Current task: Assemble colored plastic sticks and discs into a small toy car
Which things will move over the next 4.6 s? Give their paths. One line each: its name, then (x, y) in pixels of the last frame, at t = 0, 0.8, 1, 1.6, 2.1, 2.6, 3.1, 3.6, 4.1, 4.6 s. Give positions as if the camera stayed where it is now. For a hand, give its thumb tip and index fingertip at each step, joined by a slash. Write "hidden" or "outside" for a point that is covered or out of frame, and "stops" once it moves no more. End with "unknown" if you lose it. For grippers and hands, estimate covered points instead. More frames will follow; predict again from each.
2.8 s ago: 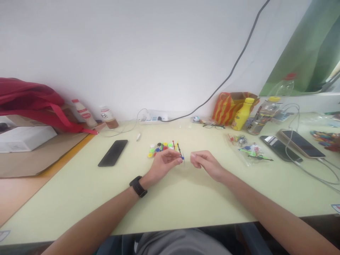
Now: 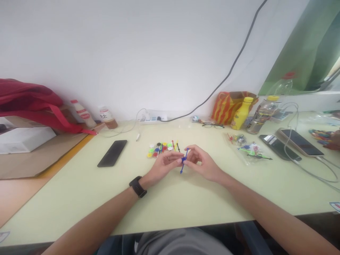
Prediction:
blue stick with disc hub: (184, 160) (183, 160) (183, 160) (184, 160) (192, 152) (190, 159) (211, 144) (214, 146) stops
black plastic disc: hidden hidden hidden hidden hidden hidden (171, 152) (170, 154) (180, 164) (179, 160)
black plastic stick: (178, 148) (178, 148) (178, 148) (178, 148) (178, 148) (178, 148) (178, 148) (178, 148) (187, 152) (189, 156)
left hand: (183, 162)/(184, 156) (185, 166)/(181, 160) (185, 166)/(181, 161) (185, 165)/(180, 162) (181, 161)/(180, 160) (179, 158)/(179, 158) (168, 151)/(170, 151) (172, 157)/(173, 155) (181, 167)/(183, 162) (184, 166)/(181, 158)
right hand: (184, 163)/(185, 152) (185, 161)/(185, 161) (185, 161)/(186, 161) (183, 164)/(184, 161) (193, 152)/(191, 154) (193, 160)/(194, 163) (215, 145)/(214, 147) (190, 161)/(183, 153) (190, 160)/(185, 159) (194, 157)/(192, 160)

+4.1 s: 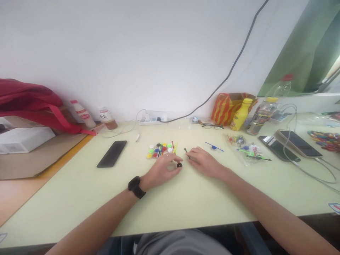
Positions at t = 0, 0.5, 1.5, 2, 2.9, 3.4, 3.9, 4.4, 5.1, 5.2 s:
black plastic stick: (187, 153) (189, 157) (192, 149) (184, 159) stops
right hand: (190, 160)/(185, 159) (193, 158)/(191, 161) (194, 151)/(191, 152) (185, 162)/(181, 160) (186, 157)/(185, 158) (191, 152)/(189, 151) (189, 155)/(197, 167) (185, 161)/(185, 159) (186, 159)/(191, 161) (185, 161)/(188, 159)

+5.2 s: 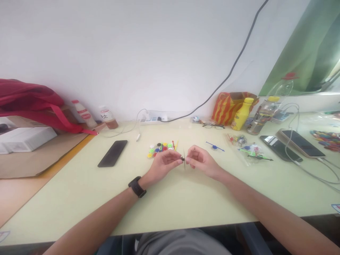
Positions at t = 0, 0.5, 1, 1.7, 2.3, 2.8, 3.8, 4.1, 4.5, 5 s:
black plastic disc: (183, 159) (184, 162) hidden hidden (214, 151) stops
black plastic stick: (185, 160) (185, 162) (193, 159) (214, 151) stops
white plastic disc: hidden hidden hidden (170, 157) (172, 161) (170, 163) (174, 160) (174, 158) (176, 155) (182, 162)
white plastic stick: hidden hidden hidden hidden hidden (172, 159) (183, 175) (181, 177) (185, 165) (186, 159)
left hand: (182, 163)/(181, 158) (184, 167)/(182, 162) (174, 156)/(173, 151) (173, 158)/(172, 158) (177, 164)/(177, 161) (176, 163)/(174, 161) (181, 163)/(182, 159) (181, 161)/(178, 159) (177, 153)/(179, 151) (179, 155)/(186, 160)
right hand: (186, 160)/(189, 159) (185, 161)/(189, 166) (195, 161)/(196, 166) (196, 157)/(196, 157) (191, 165)/(192, 165) (192, 166)/(192, 166) (187, 171)/(182, 171) (186, 175)/(185, 177) (188, 166)/(187, 168) (187, 161)/(185, 162)

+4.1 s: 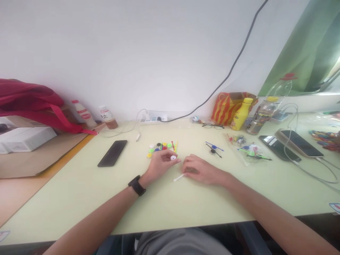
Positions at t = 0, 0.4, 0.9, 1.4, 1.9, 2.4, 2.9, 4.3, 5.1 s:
white plastic disc: (173, 157) (176, 154) (181, 162) (181, 159) (181, 159) (182, 159) (181, 158) stops
white plastic stick: (181, 176) (185, 165) (186, 159) (187, 159) (185, 157) (184, 163) (183, 158) stops
left hand: (181, 161)/(177, 158) (177, 153)/(179, 151) (178, 155)/(185, 160) (183, 163)/(186, 159) (182, 164)/(184, 158) (183, 163)/(183, 160) (181, 161)/(180, 157) stops
right hand: (185, 175)/(185, 177) (187, 165)/(187, 168) (187, 160)/(184, 162) (187, 161)/(184, 162) (188, 156)/(187, 156) (189, 153)/(187, 149) (192, 151)/(194, 169) (187, 157)/(192, 160) (188, 159)/(197, 170)

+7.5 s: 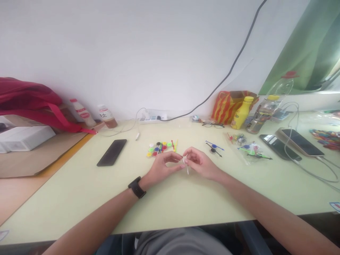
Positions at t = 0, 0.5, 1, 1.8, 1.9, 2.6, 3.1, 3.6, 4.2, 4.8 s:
white plastic disc: (184, 161) hidden hidden (208, 153) (208, 153) (208, 153) (208, 153) (208, 153) hidden hidden
white plastic stick: (186, 164) (196, 156) (201, 155) (209, 154) (209, 154) (209, 154) (209, 154) (209, 154) hidden hidden
red plastic disc: (164, 147) (166, 149) (167, 151) hidden hidden (176, 161) (174, 156) (179, 159) stops
red plastic stick: (173, 145) (173, 145) (173, 145) (173, 145) (173, 145) (180, 158) (182, 160) (183, 158) (183, 159) (184, 160)
left hand: (185, 166)/(183, 161) (169, 154)/(169, 149) (170, 155)/(171, 154) (175, 161)/(179, 155) (175, 161)/(179, 155) (179, 166)/(184, 162) (178, 160)/(176, 156) (184, 164)/(186, 158) (182, 163)/(181, 159) (184, 166)/(183, 163)
right hand: (184, 161)/(186, 160) (203, 161)/(199, 155) (193, 158)/(190, 154) (183, 165)/(176, 154) (183, 165)/(176, 155) (186, 161)/(178, 158) (188, 159)/(187, 162) (186, 160)/(181, 159) (186, 159)/(186, 161) (187, 158)/(186, 156)

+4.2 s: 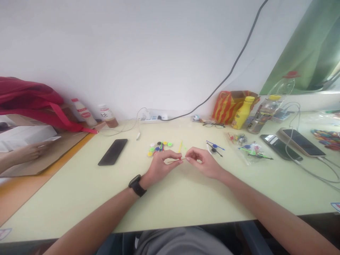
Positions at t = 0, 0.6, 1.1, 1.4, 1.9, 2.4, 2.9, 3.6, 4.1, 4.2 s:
right hand: (187, 158)/(187, 160) (187, 157)/(186, 155) (193, 151)/(188, 149) (192, 152)/(197, 169) (186, 160)/(182, 151) (190, 157)/(186, 149) (186, 160)/(187, 154) (187, 158)/(188, 156) (189, 159)/(191, 139) (192, 156)/(189, 147)

